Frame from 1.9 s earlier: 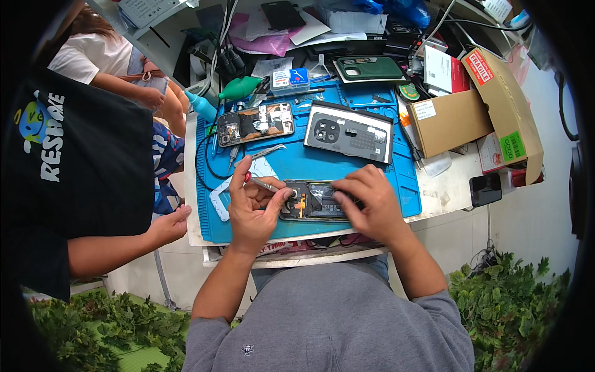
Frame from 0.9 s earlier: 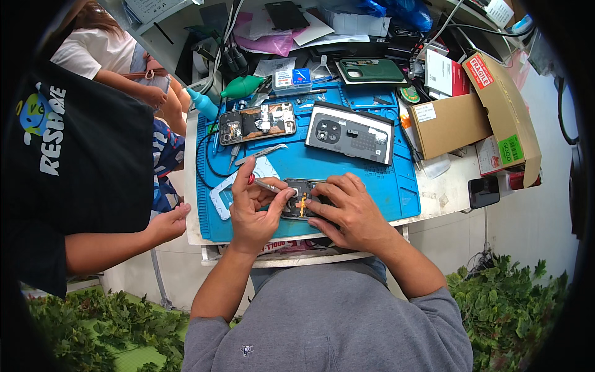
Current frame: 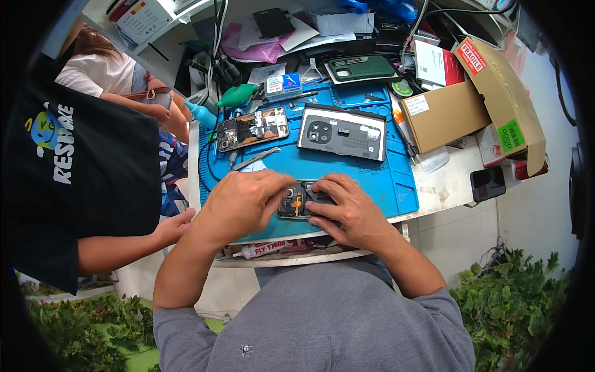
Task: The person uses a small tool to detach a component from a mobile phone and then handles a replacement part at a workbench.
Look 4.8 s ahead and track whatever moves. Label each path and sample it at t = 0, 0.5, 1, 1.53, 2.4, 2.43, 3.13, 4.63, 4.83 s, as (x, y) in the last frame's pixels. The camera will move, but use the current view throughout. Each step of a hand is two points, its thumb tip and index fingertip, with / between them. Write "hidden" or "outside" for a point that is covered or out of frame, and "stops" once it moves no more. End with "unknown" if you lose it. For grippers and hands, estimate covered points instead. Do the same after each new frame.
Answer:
red-capped precision screwdriver: (275, 187) (267, 179) (260, 171) (279, 158) (300, 119) (299, 120) (262, 141) (284, 196) (286, 196)
small black phone component: (343, 132) (343, 132) (343, 132) (344, 130) (331, 135) (330, 136) (357, 139) (346, 138) (346, 138)
left hand: (283, 196)/(293, 183) (285, 199)/(295, 189) (277, 183)/(269, 164) (290, 159)/(293, 149) (326, 132)/(321, 124) (326, 131)/(321, 124) (282, 156)/(282, 145) (276, 198)/(291, 182) (275, 196)/(292, 180)
right hand: (315, 222)/(310, 206) (315, 223)/(311, 207) (321, 210)/(316, 195) (343, 133)/(345, 128) (332, 140)/(335, 135) (332, 140)/(335, 134) (344, 140)/(345, 133) (333, 195)/(336, 187) (333, 197)/(337, 190)

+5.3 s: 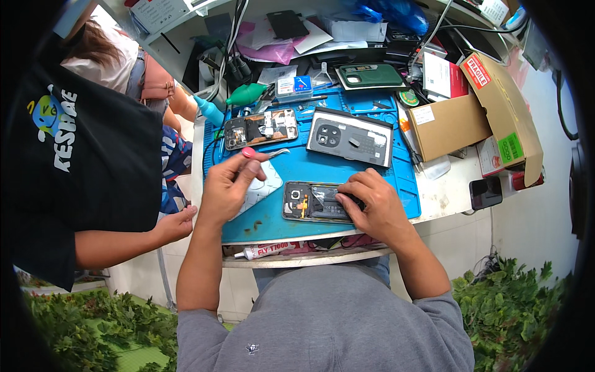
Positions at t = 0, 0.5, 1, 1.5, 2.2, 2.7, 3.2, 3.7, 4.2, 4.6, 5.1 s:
red-capped precision screwdriver: (243, 165) (262, 183) (240, 179) (265, 193) (294, 193) (298, 193) (278, 184) (273, 188) (252, 193) (263, 208) (265, 213)
left hand: (265, 173)/(268, 163) (279, 193)/(276, 184) (264, 182)/(266, 175) (283, 200)/(284, 190) (291, 202)/(288, 193) (291, 204)/(285, 192) (281, 196)/(274, 187) (282, 194)/(276, 191) (268, 192)/(271, 186) (283, 206)/(277, 198) (285, 208)/(279, 201)
right hand: (341, 199)/(345, 193) (334, 198)/(334, 191) (327, 221)/(327, 182) (328, 225)/(329, 186) (324, 224)/(326, 186) (324, 223)/(326, 185) (323, 222)/(325, 185) (324, 222)/(325, 186) (320, 220)/(316, 184) (303, 224)/(295, 194) (302, 224)/(294, 194)

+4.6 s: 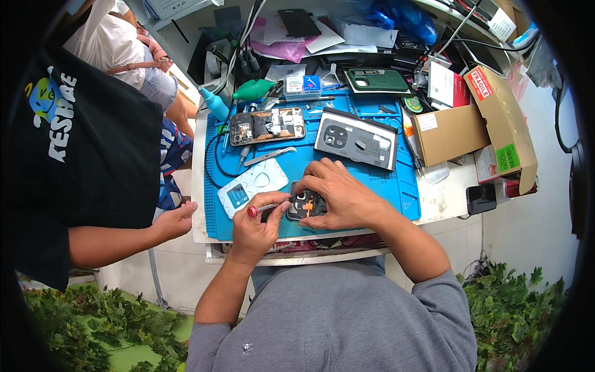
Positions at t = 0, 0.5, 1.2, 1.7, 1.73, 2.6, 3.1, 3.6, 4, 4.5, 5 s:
red-capped precision screwdriver: (269, 206) (270, 212) (269, 211) (273, 215) (273, 215) (269, 215) (255, 213) (258, 192) (268, 199) stops
curved metal tweezers: (270, 155) (270, 155) (270, 155) (270, 155) (270, 155) (270, 155) (270, 155) (270, 155) (280, 153) (273, 165) (276, 173)
left hand: (286, 205)/(282, 196) (289, 207)/(283, 200) (288, 206)/(283, 200) (291, 207)/(284, 203) (291, 207)/(284, 203) (289, 208)/(283, 203) (279, 203)/(271, 198) (261, 203)/(256, 187) (275, 160)/(275, 150) (265, 176)/(275, 161) unknown
right hand: (306, 223)/(299, 193) (305, 223)/(298, 193) (310, 210)/(301, 194) (312, 208)/(300, 194) (312, 208)/(300, 194) (313, 191)/(304, 182) (301, 198)/(304, 194) (300, 194)/(302, 187) (312, 183)/(315, 177) (333, 195)/(335, 192) (333, 192)/(336, 189)

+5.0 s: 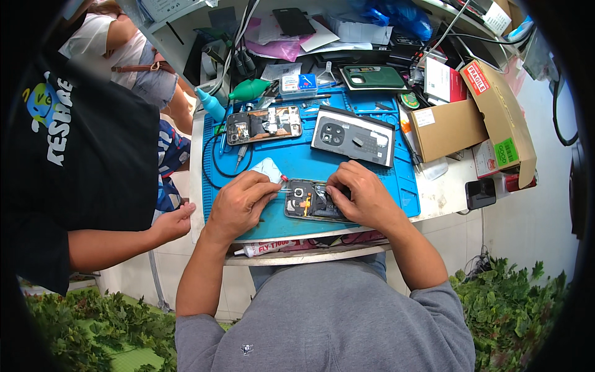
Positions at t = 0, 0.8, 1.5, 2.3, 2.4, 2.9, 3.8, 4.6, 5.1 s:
red-capped precision screwdriver: (279, 183) (279, 183) (277, 186) (274, 190) (275, 189) (262, 177) (267, 178) (270, 183) (276, 179)
curved metal tweezers: (273, 172) (278, 184) (280, 188) hidden hidden hidden hidden hidden hidden
right hand: (331, 190)/(334, 187) (294, 190)/(298, 181) (299, 190)/(300, 185) (299, 190)/(298, 183) (298, 191)/(298, 185) (296, 193)/(295, 188) (294, 195)/(294, 187) (313, 191)/(290, 189) (314, 189)/(292, 186)

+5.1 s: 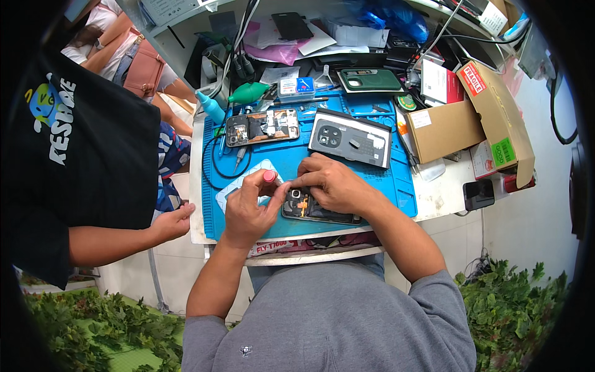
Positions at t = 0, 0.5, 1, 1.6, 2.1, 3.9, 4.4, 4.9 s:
red-capped precision screwdriver: (274, 180) (273, 182) (271, 181) (270, 179) (267, 181) stops
left hand: (284, 185)/(270, 174) (281, 185)/(267, 173) (280, 186)/(264, 172) (279, 185)/(262, 171) (277, 185)/(261, 172) (273, 187)/(254, 176) stops
right hand: (312, 190)/(290, 188) (315, 193)/(291, 190) (313, 198)/(294, 193) (314, 198)/(295, 192) (310, 203)/(294, 193) (301, 227)/(295, 193) stops

